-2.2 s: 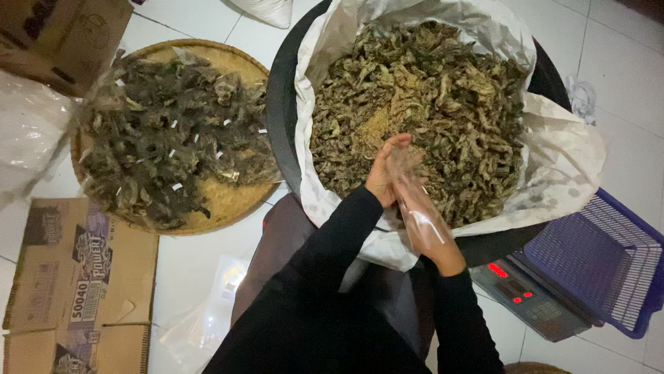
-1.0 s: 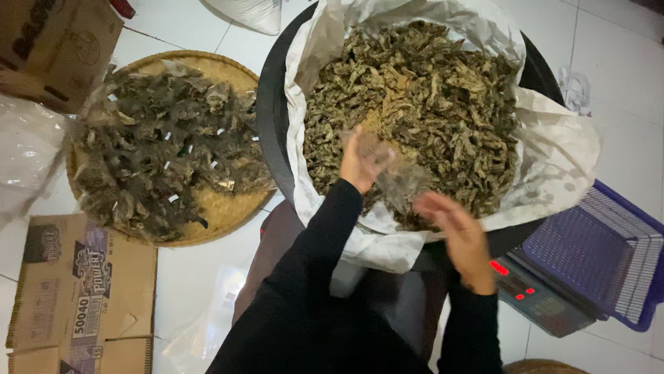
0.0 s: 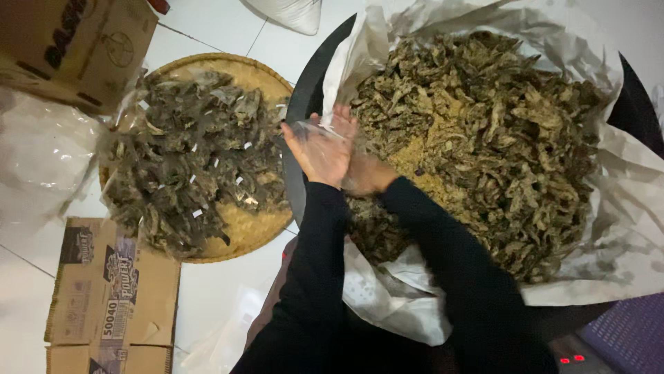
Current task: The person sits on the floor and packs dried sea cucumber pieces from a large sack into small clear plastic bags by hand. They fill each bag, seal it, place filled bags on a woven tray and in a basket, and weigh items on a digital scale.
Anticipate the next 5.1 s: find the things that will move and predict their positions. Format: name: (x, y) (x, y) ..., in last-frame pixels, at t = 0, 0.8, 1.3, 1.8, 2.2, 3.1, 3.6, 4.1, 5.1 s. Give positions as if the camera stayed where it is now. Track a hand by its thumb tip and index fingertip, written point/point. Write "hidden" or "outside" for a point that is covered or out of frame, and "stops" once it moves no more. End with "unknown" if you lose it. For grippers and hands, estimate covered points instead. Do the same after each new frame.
small clear plastic bag with white label: (330, 148) (320, 147) (324, 143) (324, 152) (322, 153) (334, 158) (332, 159) (332, 161) (364, 176)
left hand: (284, 126)/(317, 117) (281, 126)/(313, 117) (282, 126)/(315, 118) (279, 128)/(311, 119) (274, 131)/(307, 122) (287, 135)/(316, 129) (285, 136)/(314, 131) (292, 137)/(321, 122) (306, 154)/(340, 144)
right hand: (345, 188)/(341, 162) (332, 150)/(324, 121) (314, 136)/(317, 112) (360, 193)/(363, 175) (384, 171)/(380, 165) (331, 184)/(333, 163) (340, 191)/(349, 179) (431, 221)/(424, 204) (452, 225)/(457, 206)

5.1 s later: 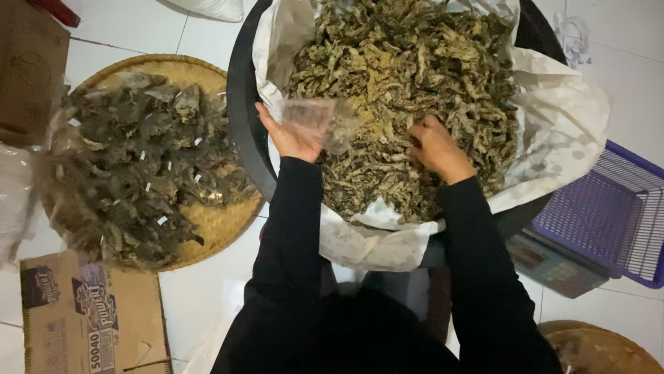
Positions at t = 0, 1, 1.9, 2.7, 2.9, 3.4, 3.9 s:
small clear plastic bag with white label: (320, 123) (328, 147) (328, 149) (339, 164) (349, 177) (338, 225) (334, 292)
left hand: (259, 107)/(291, 101) (269, 137)/(301, 121) (267, 139)/(300, 123) (269, 142)/(310, 120) (268, 160)/(301, 140) (291, 190)/(317, 182) (278, 252)/(303, 248)
right hand: (408, 150)/(409, 132) (427, 157)/(427, 149) (398, 178)/(400, 165) (372, 196)/(367, 176) (389, 196)/(385, 181) (389, 250)/(368, 226) (361, 307)/(328, 281)

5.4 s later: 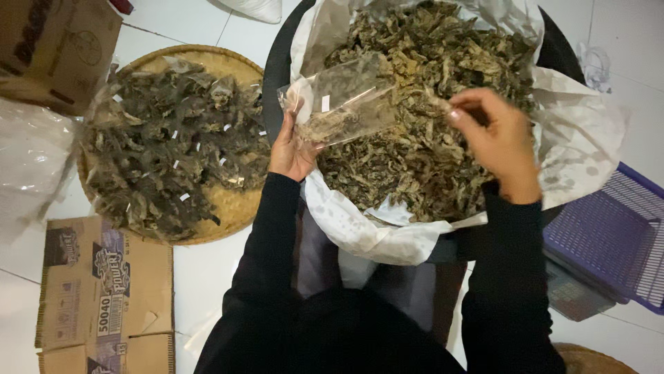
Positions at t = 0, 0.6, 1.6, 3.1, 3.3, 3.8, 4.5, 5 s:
small clear plastic bag with white label: (340, 102) (332, 97) (354, 110) (323, 94) (323, 92) (329, 92) (362, 113) (361, 125)
dried sea cucumber piece: (440, 105) (354, 92) hidden hidden hidden hidden hidden hidden
dried sea cucumber piece: hidden hidden hidden hidden hidden (403, 136) (411, 113) (382, 121)
left hand: (286, 114)/(303, 96) (280, 115)/(299, 96) (294, 116)/(309, 101) (278, 115)/(300, 104) (278, 116)/(298, 103) (283, 116)/(300, 101) (298, 120)/(313, 104) (308, 122)/(320, 110)
right hand: (446, 117)/(447, 103) (407, 95)/(399, 79) (421, 108)/(420, 94) (351, 181)/(347, 175) (351, 191)/(347, 175) (403, 145)/(404, 131) (416, 124)/(415, 106) (413, 116)/(399, 101)

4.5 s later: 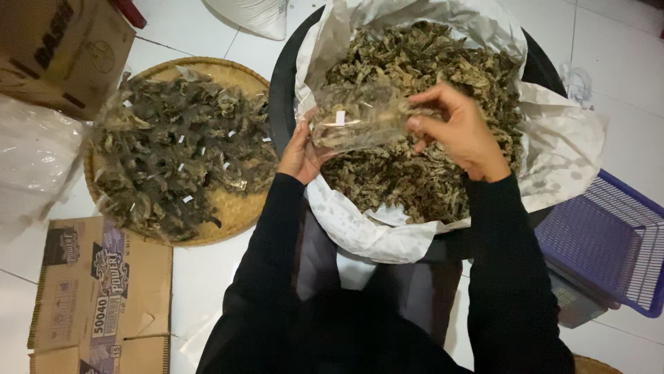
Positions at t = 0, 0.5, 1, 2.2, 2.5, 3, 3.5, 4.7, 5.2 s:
small clear plastic bag with white label: (361, 116) (361, 126) (358, 126) (351, 134) (352, 119) (350, 121) (367, 140) (338, 106) (339, 108)
dried sea cucumber piece: (407, 110) (381, 119) hidden hidden hidden hidden hidden hidden hidden
left hand: (302, 121)/(316, 108) (311, 124)/(322, 114) (326, 126)/(330, 121) (319, 136)/(319, 104) (315, 127)/(312, 100) (314, 131)/(313, 104) (335, 148)/(329, 112) (306, 125)/(305, 107) (307, 126)/(304, 109)
right hand: (412, 120)/(410, 104) (408, 114)/(396, 102) (396, 126)/(378, 103) (366, 132)/(353, 118) (403, 99)/(400, 95) (390, 153)/(387, 144) (426, 148)/(427, 138) (328, 167)/(324, 132) (384, 181)/(370, 166)

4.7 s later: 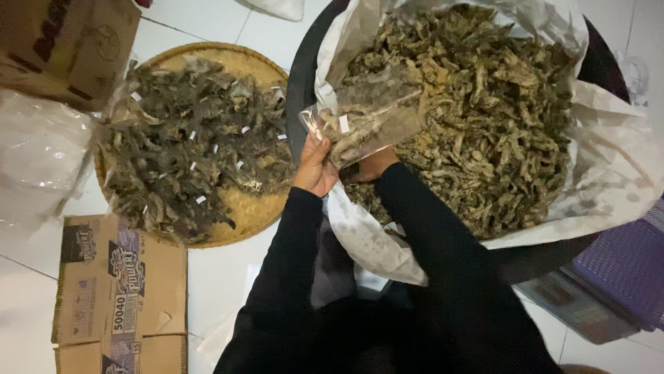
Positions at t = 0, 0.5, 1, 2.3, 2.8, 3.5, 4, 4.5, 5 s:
small clear plastic bag with white label: (363, 116) (364, 118) (383, 139) (386, 146) (384, 148) (386, 151) (389, 154) (384, 158) (378, 151)
dried sea cucumber piece: hidden hidden (459, 173) (412, 140) hidden hidden hidden hidden hidden
left hand: (327, 139)/(326, 115) (328, 140)/(324, 117) (345, 152)/(335, 119) (350, 156)/(343, 121) (351, 158)/(346, 120) (346, 151)/(345, 130) (355, 160)/(350, 131) (357, 162)/(357, 134) (337, 148)/(346, 132)
right hand: (348, 176)/(345, 137) (409, 194)/(394, 175) (462, 183)/(464, 166) (439, 151)/(427, 114) (409, 146)/(417, 126) (431, 155)/(431, 133) (429, 149)/(430, 136) (412, 155)/(407, 143) (420, 153)/(407, 137)

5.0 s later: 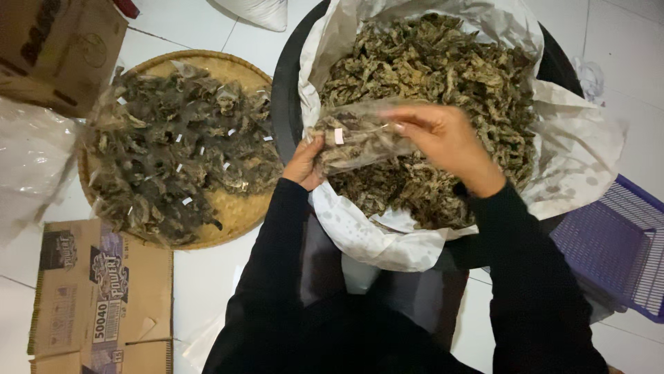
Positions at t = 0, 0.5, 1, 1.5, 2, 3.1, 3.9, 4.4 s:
small clear plastic bag with white label: (359, 136) (357, 145) (336, 118) (339, 115) (357, 138) (357, 132) (345, 116) (341, 117)
dried sea cucumber piece: hidden hidden hidden hidden (437, 134) (382, 128) hidden hidden
left hand: (321, 138)/(329, 124) (315, 141)/(323, 123) (293, 133)/(311, 121) (297, 132)/(312, 122) (319, 143)/(321, 120) (311, 137)/(324, 122) (298, 131)/(314, 121) (297, 132)/(313, 120)
right hand: (396, 130)/(384, 116) (389, 143)/(377, 129) (353, 149)/(353, 138) (363, 155)/(360, 147) (458, 131)/(456, 125) (407, 111)/(403, 109) (345, 168)/(333, 158) (346, 180)/(326, 164)

